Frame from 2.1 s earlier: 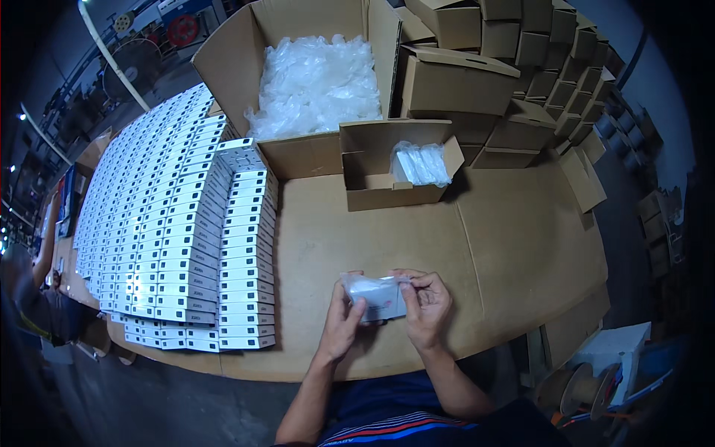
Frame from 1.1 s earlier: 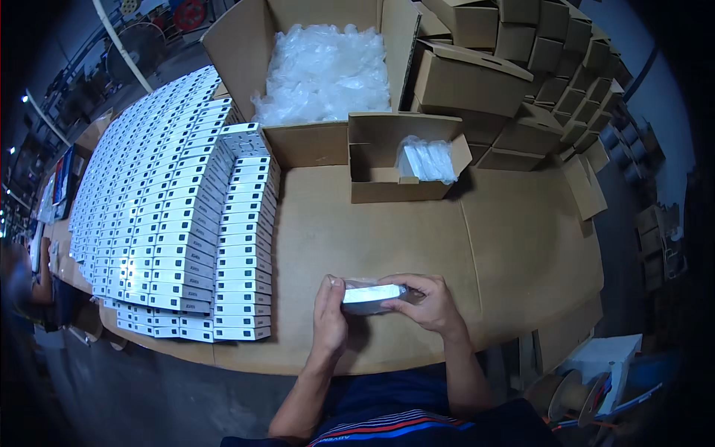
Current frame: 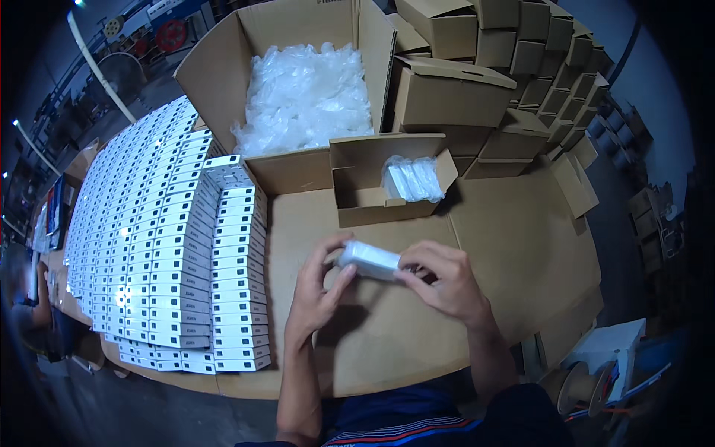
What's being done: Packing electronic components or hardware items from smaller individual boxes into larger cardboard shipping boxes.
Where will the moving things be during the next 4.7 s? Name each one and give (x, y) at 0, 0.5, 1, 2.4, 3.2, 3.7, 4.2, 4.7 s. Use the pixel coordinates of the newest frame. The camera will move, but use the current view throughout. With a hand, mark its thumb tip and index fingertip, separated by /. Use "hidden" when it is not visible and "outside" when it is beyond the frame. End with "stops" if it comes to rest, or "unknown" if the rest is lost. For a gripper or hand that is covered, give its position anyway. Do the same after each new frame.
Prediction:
white box in clear plastic bag: (372, 260) (388, 173) (389, 180) stops
small white box with logo: (226, 169) (226, 169) (226, 169) (234, 183) (344, 26) (334, 35) (377, 279) (382, 295)
clear plastic bag: hidden hidden hidden hidden (299, 45) (294, 79) (359, 303) (372, 337)
left hand: (356, 268)/(354, 245) (358, 244)/(344, 205) (366, 243)/(343, 209) (244, 208)/(242, 186) (289, 43)/(287, 40) (256, 85)/(267, 81) (345, 290)/(347, 286) (350, 318)/(345, 302)
right hand: (400, 274)/(404, 263) (401, 200)/(401, 184) (397, 196)/(398, 186) (263, 176)/(253, 162) (322, 59)/(331, 29) (324, 48)/(317, 60) (365, 305)/(368, 297) (378, 316)/(377, 317)

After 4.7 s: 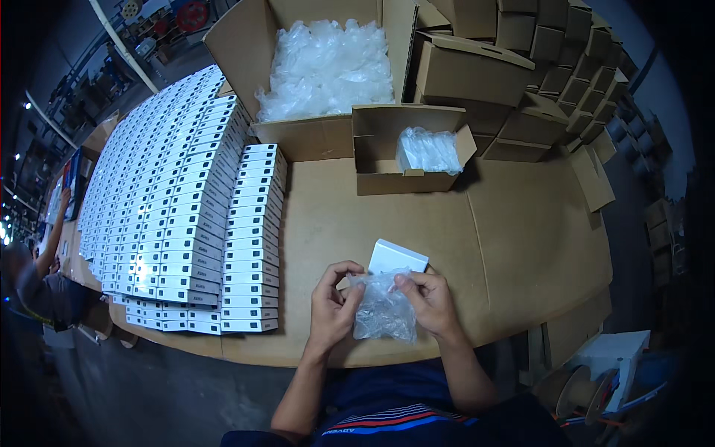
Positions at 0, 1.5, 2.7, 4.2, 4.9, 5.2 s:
small white box with logo: (397, 264) (398, 271) (442, 232) (377, 273) stops
clear plastic bag: (383, 306) (378, 303) (377, 286) (376, 290) (377, 273) (382, 273)
left hand: (363, 284)/(359, 267) (374, 290)/(364, 283) (377, 302)/(371, 286) (339, 274)/(357, 261) (361, 278)/(359, 252) (351, 267)/(363, 270)
right hand: (391, 285)/(390, 287) (385, 300)/(392, 292) (454, 244)/(473, 207) (412, 261)/(404, 254) (395, 279)/(398, 259) (402, 272)/(396, 270)

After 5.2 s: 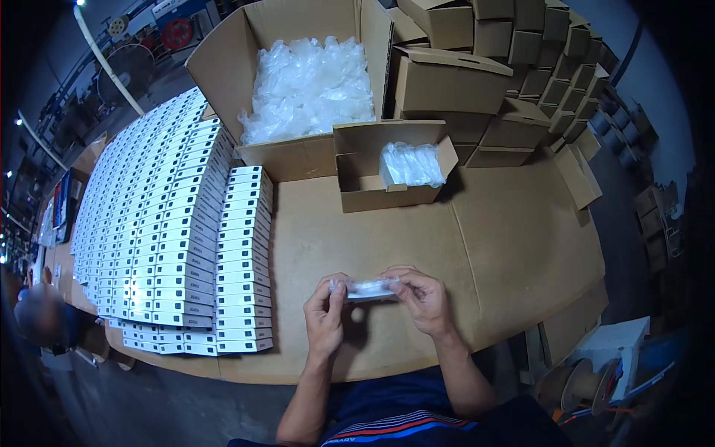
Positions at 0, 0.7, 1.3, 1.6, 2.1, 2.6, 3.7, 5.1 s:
small white box with logo: (370, 289) (369, 294) (370, 289) (363, 282) (379, 164) (380, 170) stops
clear plastic bag: (370, 289) (365, 296) (367, 291) (361, 284) (377, 162) (381, 168) stops
small white box with logo: (244, 345) (244, 345) (244, 345) (244, 345) (244, 345) (244, 345) (243, 345) (379, 110)
left hand: (340, 285)/(352, 287) (320, 283)/(334, 276) (359, 301)/(359, 284) (354, 289)/(356, 276) (350, 231)/(346, 197) (360, 223)/(345, 190) (270, 361)/(259, 346) (315, 116)/(319, 99)
right hand: (390, 287)/(384, 285) (384, 302)/(383, 285) (386, 296)/(390, 273) (384, 292)/(384, 282) (401, 192)/(408, 185) (389, 179)/(393, 173) (288, 339)/(258, 330) (376, 144)/(362, 120)

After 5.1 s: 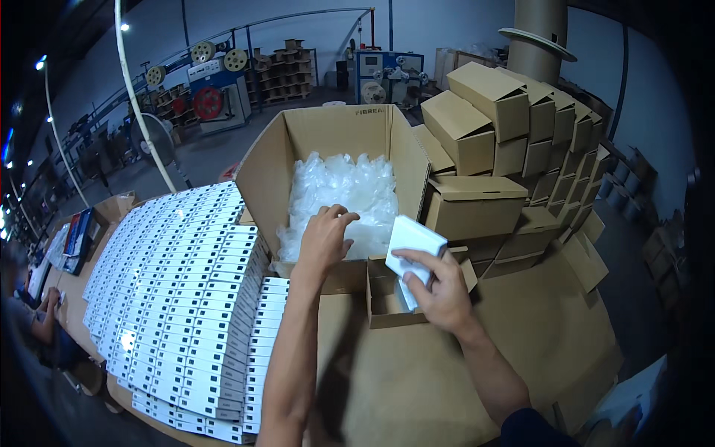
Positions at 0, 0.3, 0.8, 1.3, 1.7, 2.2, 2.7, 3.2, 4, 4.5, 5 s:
small white box with logo: (414, 248) (418, 227) (390, 206) (417, 344) (415, 372) (421, 382) (423, 381) (431, 392) (431, 380) (408, 373) (402, 390)
clear plastic bag: hidden (346, 211) (337, 232) (377, 356) (390, 396) (380, 390) (395, 398) (387, 393) (383, 397) (394, 408) (401, 410)
left hand: (349, 237)/(354, 221) (348, 203)/(343, 203) (309, 220)/(318, 223) (334, 328)/(341, 333) (342, 352)/(358, 356) (338, 381)/(332, 378) (390, 389)/(383, 389) (339, 377)/(330, 360) (392, 412)/(378, 394) (398, 421)/(387, 403) (404, 419)/(392, 393)
right hand: (409, 276)/(398, 255) (411, 251)/(405, 229) (358, 228)/(378, 196) (413, 363)/(415, 365) (410, 385)/(407, 385) (413, 394)/(403, 402) (408, 400)/(410, 403) (409, 408)/(412, 408) (426, 395)/(420, 391) (429, 374)/(447, 354) (413, 369)/(415, 364)

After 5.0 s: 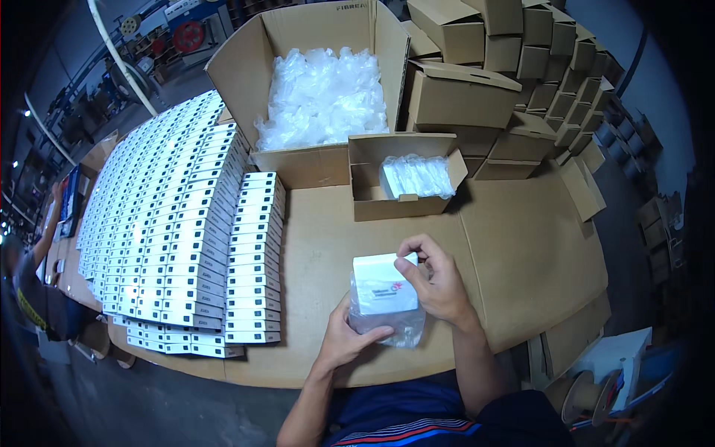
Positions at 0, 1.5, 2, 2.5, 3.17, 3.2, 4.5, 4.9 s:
small white box with logo: (384, 284) (374, 300) (373, 295) (374, 301) (385, 298) (385, 297) (386, 173) (382, 181)
clear plastic bag: (387, 314) (371, 302) (371, 294) (366, 302) (383, 300) (383, 299) (384, 168) (381, 178)
left hand: (389, 324)/(377, 294) (360, 306)/(357, 280) (344, 293)/(354, 292) (329, 294)/(343, 291) (366, 314)/(367, 299) (365, 314)/(365, 300) (367, 234)/(354, 196) (364, 238)/(351, 198)
right hand: (397, 261)/(399, 256) (384, 307)/(384, 298) (397, 305)/(394, 292) (383, 312)/(388, 293) (392, 304)/(397, 284) (392, 301)/(399, 282) (393, 195)/(397, 187) (386, 193)/(389, 190)

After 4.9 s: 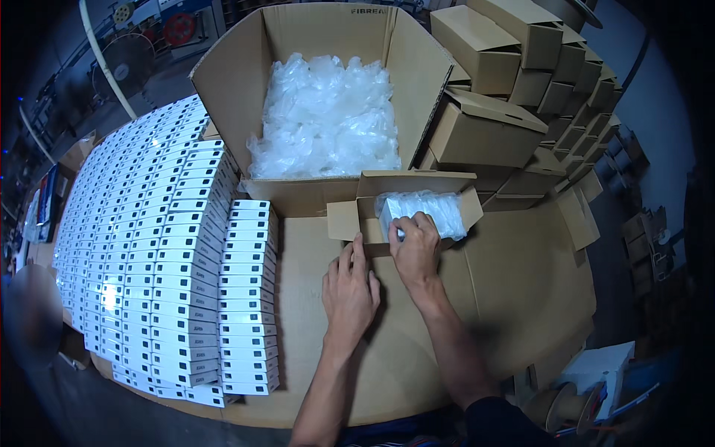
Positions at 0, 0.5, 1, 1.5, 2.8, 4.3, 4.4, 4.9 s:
small white box with logo: (250, 388) (250, 388) (250, 388) (257, 395) (360, 84) (417, 317) (413, 317) (410, 323)
clear plastic bag: hidden hidden hidden hidden (298, 90) (368, 316) (364, 340) (375, 371)
left hand: (368, 276)/(357, 235) (378, 285)/(360, 240) (287, 401)/(278, 394) (270, 402)/(269, 392) (287, 92)/(278, 92) (360, 336)/(356, 324) (356, 347)/(357, 342) (377, 385)/(375, 339)
right hand: (393, 228)/(397, 225) (378, 258)/(406, 217) (300, 382)/(268, 361) (308, 371)/(265, 362) (349, 111)/(339, 97) (404, 333)/(395, 329) (406, 333)/(399, 332) (408, 341)/(406, 332)

